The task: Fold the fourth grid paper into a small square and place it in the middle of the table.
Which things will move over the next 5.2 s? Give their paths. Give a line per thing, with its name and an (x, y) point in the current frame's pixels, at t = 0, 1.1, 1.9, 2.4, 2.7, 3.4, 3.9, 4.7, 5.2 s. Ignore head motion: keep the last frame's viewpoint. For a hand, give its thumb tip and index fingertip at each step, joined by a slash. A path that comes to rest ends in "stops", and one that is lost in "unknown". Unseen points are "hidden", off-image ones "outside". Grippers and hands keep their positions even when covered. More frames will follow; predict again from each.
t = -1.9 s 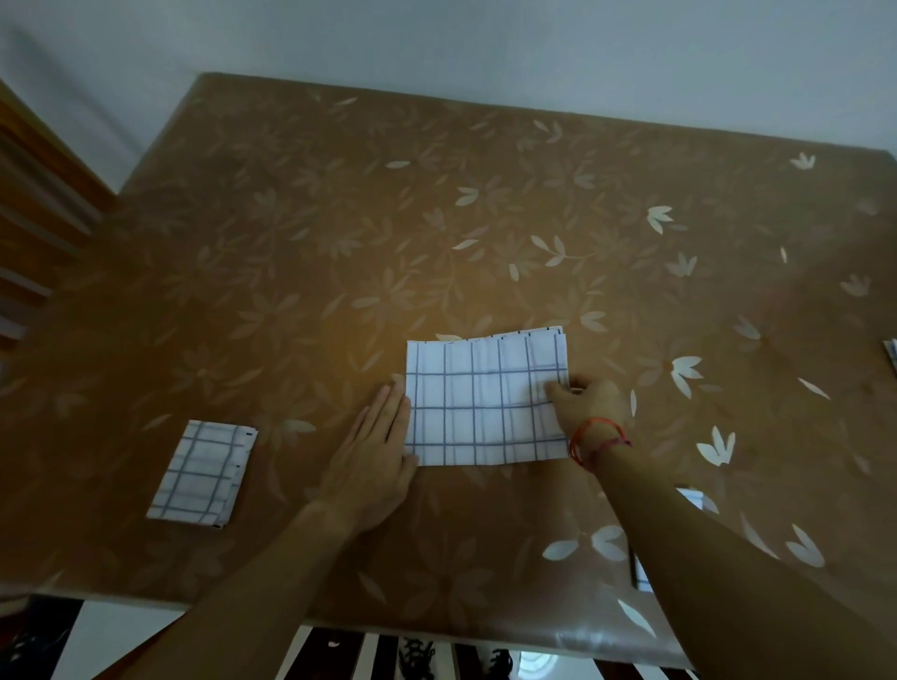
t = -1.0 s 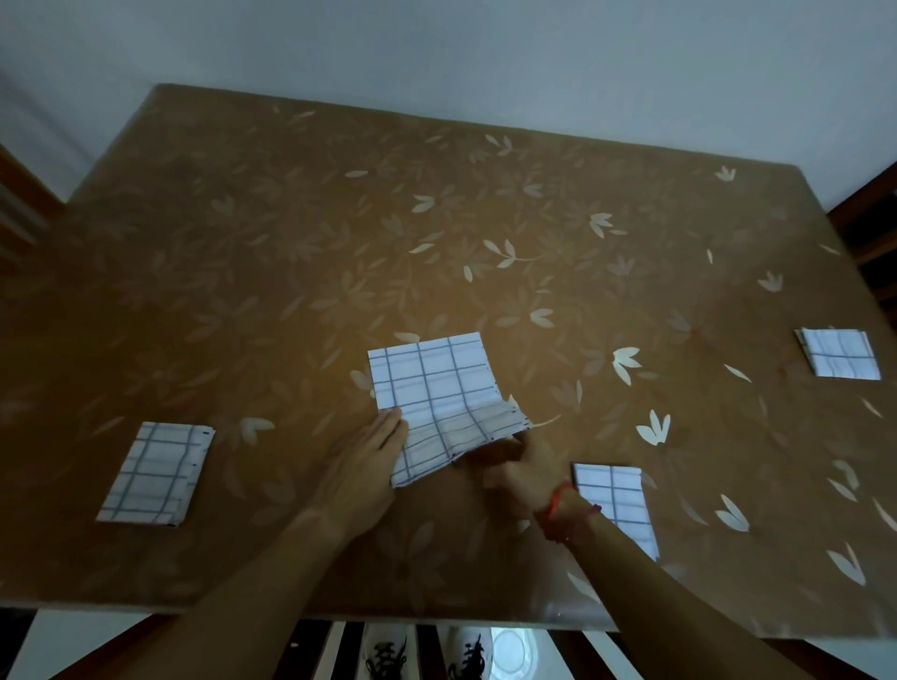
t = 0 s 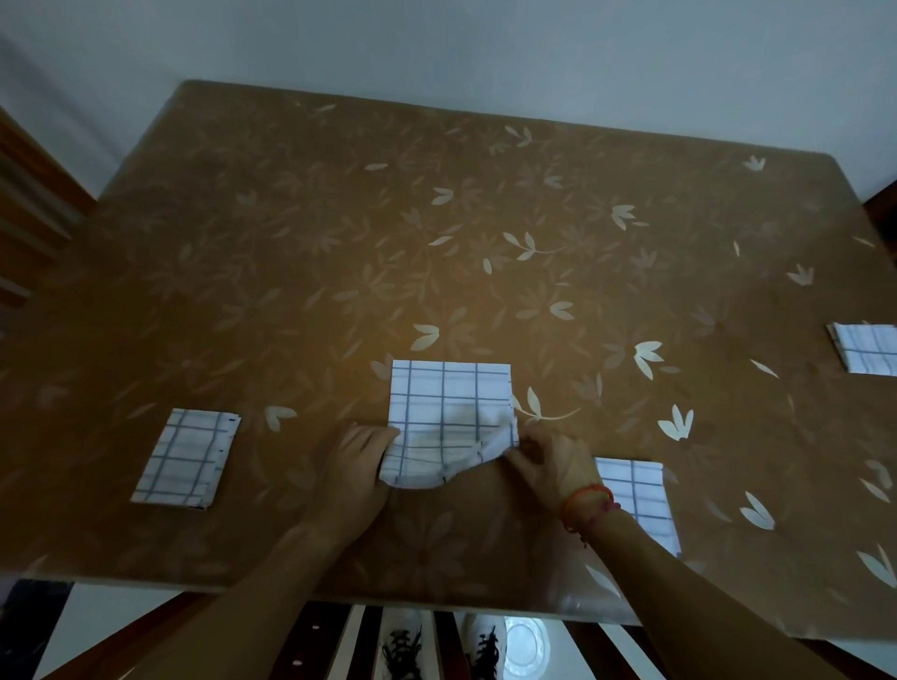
white grid-patterned paper: (450, 423) (442, 398) (446, 400) (447, 400) (447, 399) (452, 399) (459, 385) (461, 431) (457, 433)
left hand: (390, 458)/(395, 436) (396, 407)/(394, 370) (397, 406)/(395, 370) (396, 406)/(394, 369) (396, 404)/(393, 370) (402, 405)/(399, 362) (412, 404)/(414, 369) (421, 470)/(430, 449) (418, 464)/(421, 444)
right hand: (521, 454)/(528, 481) (436, 407)/(445, 366) (449, 418)/(465, 370) (495, 424)/(497, 372) (488, 422)/(487, 355) (470, 392)/(470, 360) (498, 385)/(499, 388) (528, 483)/(510, 440) (493, 464)/(491, 443)

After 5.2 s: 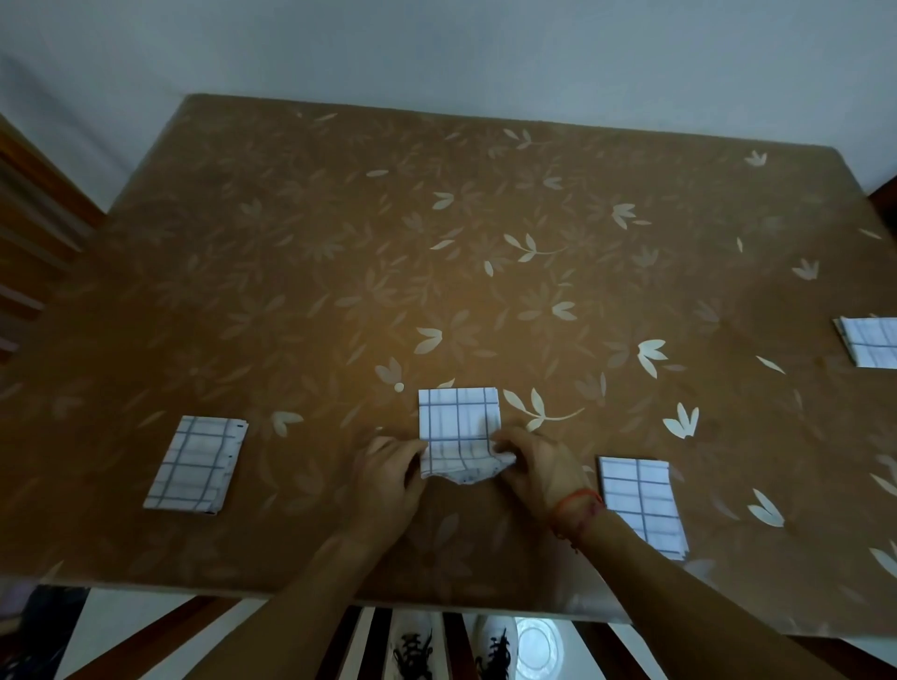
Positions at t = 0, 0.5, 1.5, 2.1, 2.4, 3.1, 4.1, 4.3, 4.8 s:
white grid-patterned paper: (461, 435) (460, 417) (469, 408) (455, 418) (455, 419) (457, 420) (499, 341) (515, 315) (506, 335)
left hand: (423, 466)/(426, 446) (423, 427)/(418, 413) (421, 430)/(422, 398) (418, 435)/(422, 398) (419, 432)/(422, 399) (426, 411)/(430, 388) (459, 336)/(450, 322) (462, 314)/(463, 302) (438, 334)/(425, 328)
right hand: (498, 465)/(495, 444) (485, 428)/(494, 391) (435, 428)/(433, 394) (488, 428)/(488, 392) (487, 428)/(491, 397) (476, 424)/(468, 378) (534, 328)/(567, 350) (560, 314)/(567, 311) (564, 322)/(560, 321)

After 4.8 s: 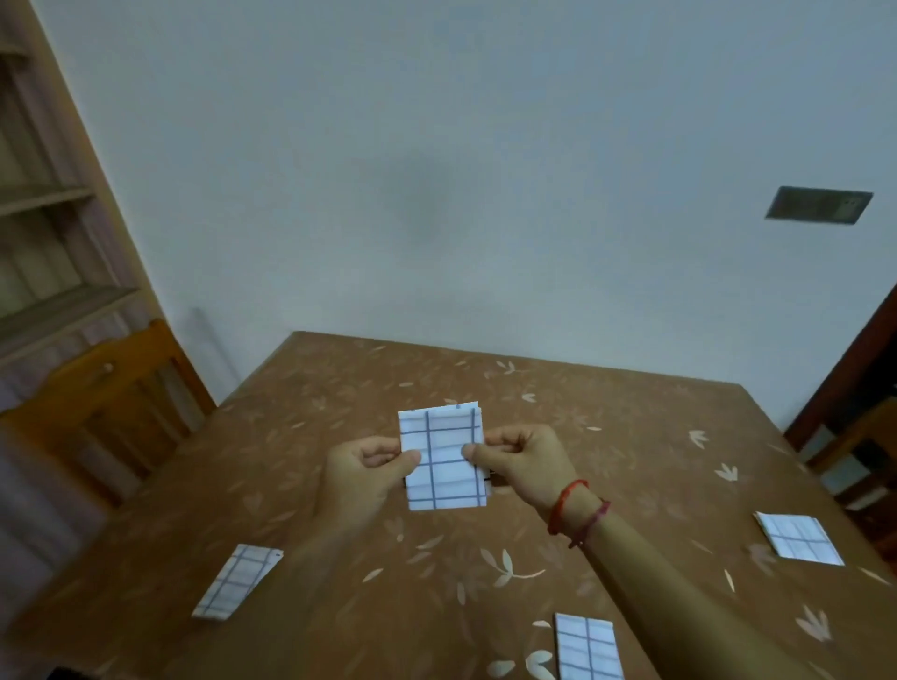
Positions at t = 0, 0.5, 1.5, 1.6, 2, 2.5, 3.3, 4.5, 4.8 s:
white grid-patterned paper: (443, 456) (217, 544) outside outside outside outside (112, 377) (281, 400) (286, 401)
left hand: (416, 453)/(411, 450) (177, 558)/(177, 553) outside outside outside outside (104, 356)/(106, 353) (259, 392)/(262, 391) (265, 395)/(267, 395)
right hand: (466, 452)/(466, 452) (247, 523)/(247, 523) outside outside outside outside (141, 382)/(133, 376) (298, 403)/(307, 398) (304, 403)/(312, 397)

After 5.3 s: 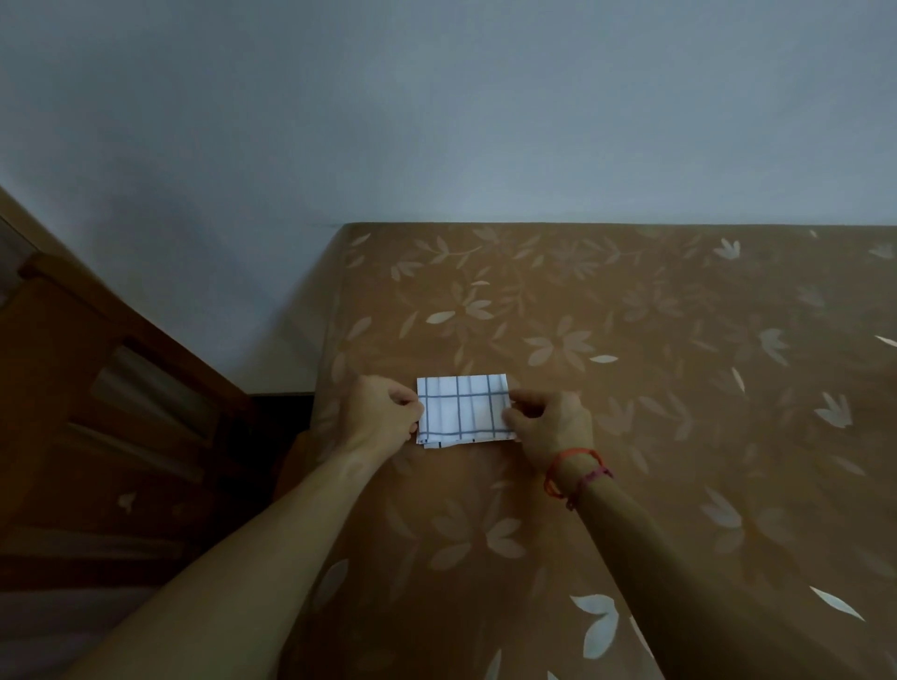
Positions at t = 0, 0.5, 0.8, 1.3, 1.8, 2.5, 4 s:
left hand: (412, 404)/(421, 411) (447, 412)/(445, 366) (451, 416)/(446, 363) (445, 430)/(448, 370) (437, 431)/(446, 374) (425, 432)/(423, 381) (408, 405)/(427, 400)
right hand: (508, 407)/(509, 387) (463, 410)/(469, 366) (454, 420)/(464, 378) (444, 413)/(442, 367) (480, 417)/(491, 366) (487, 446)/(499, 393) (505, 386)/(485, 393)

